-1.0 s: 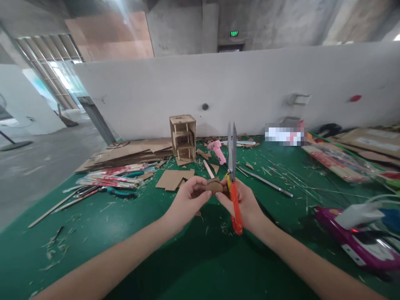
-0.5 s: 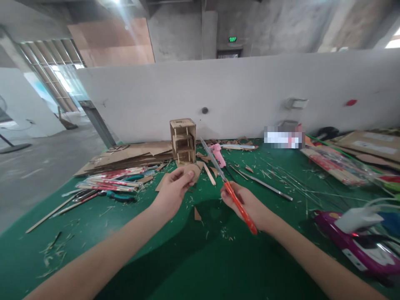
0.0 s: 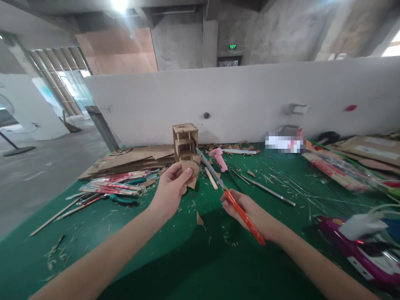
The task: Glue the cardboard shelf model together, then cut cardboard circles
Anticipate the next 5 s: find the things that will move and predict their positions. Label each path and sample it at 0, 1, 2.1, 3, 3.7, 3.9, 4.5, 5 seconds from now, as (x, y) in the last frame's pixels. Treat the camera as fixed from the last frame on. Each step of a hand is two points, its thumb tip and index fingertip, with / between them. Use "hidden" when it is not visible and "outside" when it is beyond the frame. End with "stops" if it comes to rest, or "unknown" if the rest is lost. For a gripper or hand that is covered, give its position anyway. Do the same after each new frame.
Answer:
large scissors with red and yellow handles: (226, 191) (225, 193) (230, 191) (251, 193) (254, 196) stops
plain cardboard disc: (191, 170) (192, 170) (195, 215) stops
small cardboard piece with a drawn ring: (193, 182) (193, 182) (192, 186) (209, 197) stops
cream marker pen: (211, 178) (211, 178) (211, 178) (211, 178) (211, 183) (229, 187) (235, 191) (223, 193)
left hand: (192, 168)/(191, 165) (195, 170)/(192, 170) (193, 189)/(190, 181) (214, 224)/(212, 218) (200, 188)/(201, 183) (208, 196)/(206, 201) (191, 199)/(186, 201) (207, 202)/(203, 194)
right hand: (217, 206)/(224, 204) (220, 207)/(223, 208) (227, 202)/(241, 204) (242, 190)/(249, 192) (216, 181)/(212, 185) (213, 185)/(215, 190) (223, 184)/(225, 190) (212, 192)/(214, 195)

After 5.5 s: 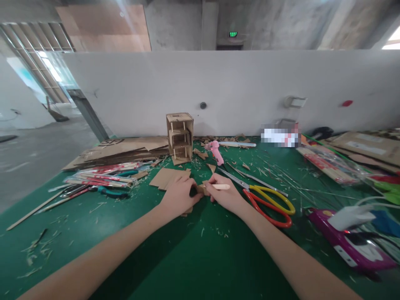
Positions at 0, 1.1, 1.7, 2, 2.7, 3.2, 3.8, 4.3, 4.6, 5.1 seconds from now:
left hand: (202, 194)/(195, 190) (200, 193)/(199, 192) (210, 198)/(200, 190) (208, 197)/(200, 191) stops

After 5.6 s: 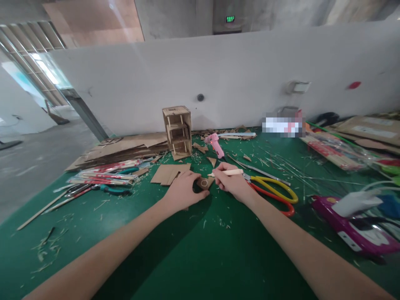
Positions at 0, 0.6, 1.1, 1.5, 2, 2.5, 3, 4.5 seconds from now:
large scissors with red and yellow handles: (250, 179) (250, 179) (250, 179) (250, 179) (250, 179) (249, 181) (247, 177) (217, 174)
small cardboard piece with a drawn ring: (204, 183) (205, 185) (205, 185) (205, 185) (206, 184) (195, 162) (187, 153) (184, 145)
cream marker pen: (226, 172) (221, 175) (215, 179) (220, 171) (211, 164) (218, 170) stops
left hand: (207, 192)/(201, 178) (192, 186)/(189, 189) (195, 185)/(196, 186) (203, 176)/(204, 179) (202, 190)/(201, 178) (193, 167)/(190, 158) (187, 158)/(181, 150) (190, 152)/(190, 156)
right hand: (211, 171)/(216, 175) (212, 170)/(209, 175) (207, 175)/(205, 181) (212, 165)/(210, 173) (222, 179)/(211, 169) (268, 195)/(260, 195) (265, 191)/(264, 186) (211, 188)/(217, 188)

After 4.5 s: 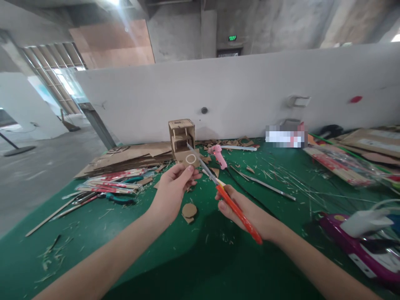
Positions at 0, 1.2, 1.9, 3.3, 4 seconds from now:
large scissors with red and yellow handles: (221, 187) (220, 190) (220, 193) (221, 196) (223, 191)
left hand: (195, 165)/(195, 168) (196, 166)/(196, 174) (198, 168)/(198, 176) (194, 170)/(197, 177) (194, 168)/(192, 178)
right hand: (215, 202)/(220, 201) (217, 210)/(222, 212) (215, 205)/(228, 211) (216, 215)/(229, 223) (219, 209)/(222, 214)

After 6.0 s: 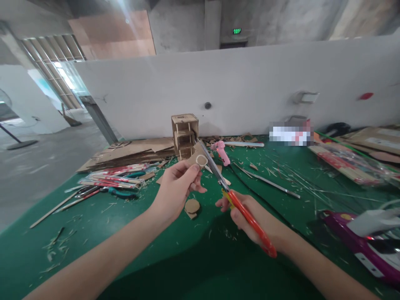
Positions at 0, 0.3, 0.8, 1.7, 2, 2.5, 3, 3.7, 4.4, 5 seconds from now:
left hand: (201, 164)/(201, 174) (203, 164)/(202, 174) (202, 165)/(204, 176) (194, 163)/(191, 175) (194, 164)/(192, 175) (193, 160)/(191, 173) (192, 160)/(193, 170) (194, 162)/(193, 174) (194, 164)/(197, 166) (192, 158)/(190, 154)
right hand: (223, 214)/(223, 213) (223, 204)/(226, 215) (222, 206)/(238, 218) (225, 220)/(219, 209) (222, 210)/(231, 217) (224, 214)/(227, 216) (224, 220)/(223, 211) (220, 210)/(240, 222) (225, 219)/(223, 212) (228, 219)/(224, 213)

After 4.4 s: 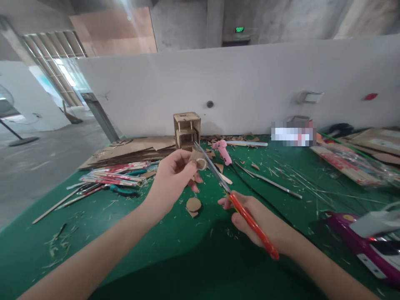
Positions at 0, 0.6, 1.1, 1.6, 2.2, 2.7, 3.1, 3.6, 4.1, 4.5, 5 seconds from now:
large scissors with red and yellow handles: (230, 193) (230, 194) (230, 194) (230, 195) (230, 193) (233, 189) (236, 186) stops
small cardboard piece with a drawn ring: (199, 159) (197, 157) (197, 157) (198, 158) (200, 156) (201, 144) (208, 142) (212, 146) stops
left hand: (198, 162)/(200, 164) (196, 156)/(194, 152) (197, 156)/(192, 154) (197, 157)/(193, 152) (203, 157)/(203, 164) (208, 146)/(201, 152) (214, 143)/(210, 149) (218, 146)/(216, 151) stops
right hand: (228, 218)/(226, 211) (230, 218)/(226, 212) (229, 217)/(226, 212) (223, 213)/(237, 218) (223, 204)/(240, 216) unknown

